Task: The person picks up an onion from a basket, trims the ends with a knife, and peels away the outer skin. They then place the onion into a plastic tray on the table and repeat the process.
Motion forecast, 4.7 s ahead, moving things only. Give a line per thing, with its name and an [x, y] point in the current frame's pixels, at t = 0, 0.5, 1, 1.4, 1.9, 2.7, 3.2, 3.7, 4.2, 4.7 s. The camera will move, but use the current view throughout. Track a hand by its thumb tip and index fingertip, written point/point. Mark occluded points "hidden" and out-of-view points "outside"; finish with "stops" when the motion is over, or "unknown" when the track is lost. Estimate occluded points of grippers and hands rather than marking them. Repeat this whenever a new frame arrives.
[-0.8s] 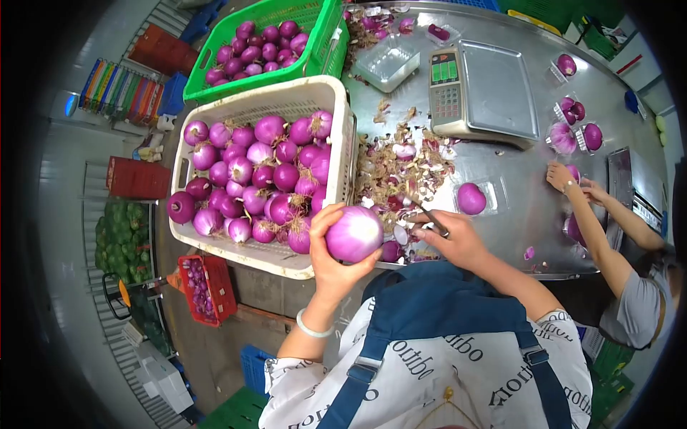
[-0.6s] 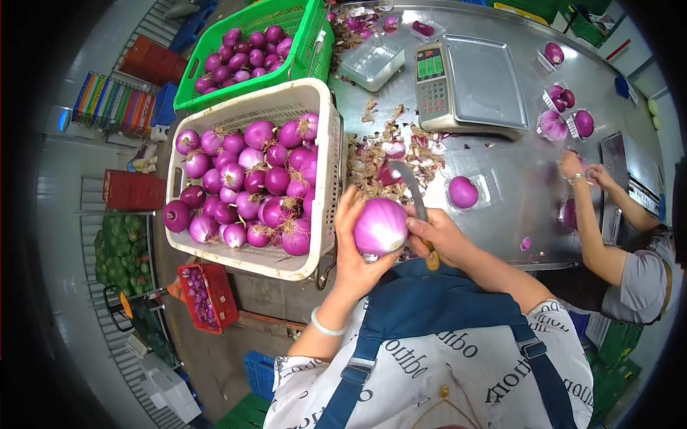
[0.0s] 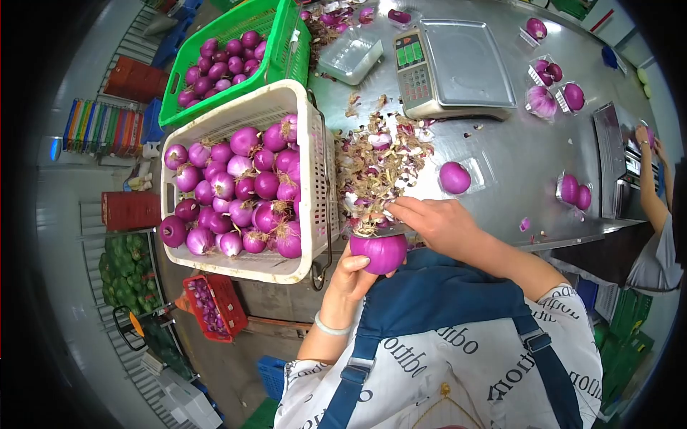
purple onion: [378, 252] [365, 224] [460, 174] [459, 178] [516, 155] [545, 141] stops
purple onion: [454, 177] [454, 177] [492, 167] [479, 171] [539, 153] [563, 153] stops
purple onion: [268, 217] [268, 217] [268, 217] [268, 217] [268, 217] [268, 217] [271, 215] [274, 213] [258, 220] [364, 242]
curved knife: [395, 227] [396, 195] [505, 148] hidden hidden [521, 126] [505, 160] [448, 196] [420, 189] [407, 199]
clear plastic tray: [465, 177] [465, 177] [465, 177] [463, 184] [525, 159] [552, 148] stops
clear plastic tray: hidden hidden hidden hidden hidden [444, 81] [471, 172] [461, 196] [466, 188] [466, 188]
left hand: [366, 259]/[384, 220] [375, 235]/[348, 206] [459, 187]/[450, 164] [460, 190]/[450, 164] [441, 113]/[430, 103] [425, 105]/[426, 106] [268, 195]/[257, 181] [274, 234]/[270, 200] [255, 245]/[249, 190] [367, 262]/[356, 209]
right hand: [413, 224]/[394, 206] [396, 234]/[391, 196] [486, 178]/[497, 155] [475, 183]/[486, 160] [535, 159]/[548, 145] [497, 145]/[499, 135] [502, 175]/[509, 164] [450, 200]/[447, 188] [412, 218]/[410, 195] [401, 209]/[398, 198]

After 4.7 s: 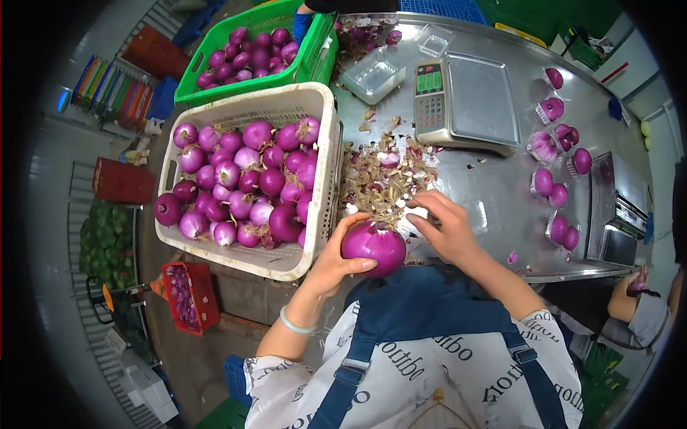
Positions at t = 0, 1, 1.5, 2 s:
purple onion: [374, 248] [367, 257] [360, 246] [387, 237]
curved knife: [419, 213] [406, 232] [406, 233] [428, 223]
left hand: [376, 265]/[368, 216] [368, 280]/[359, 229] [343, 266]/[356, 214] [370, 257]/[390, 221]
right hand: [411, 221]/[410, 211] [424, 235]/[412, 218] [409, 245]/[399, 219] [420, 227]/[421, 206]

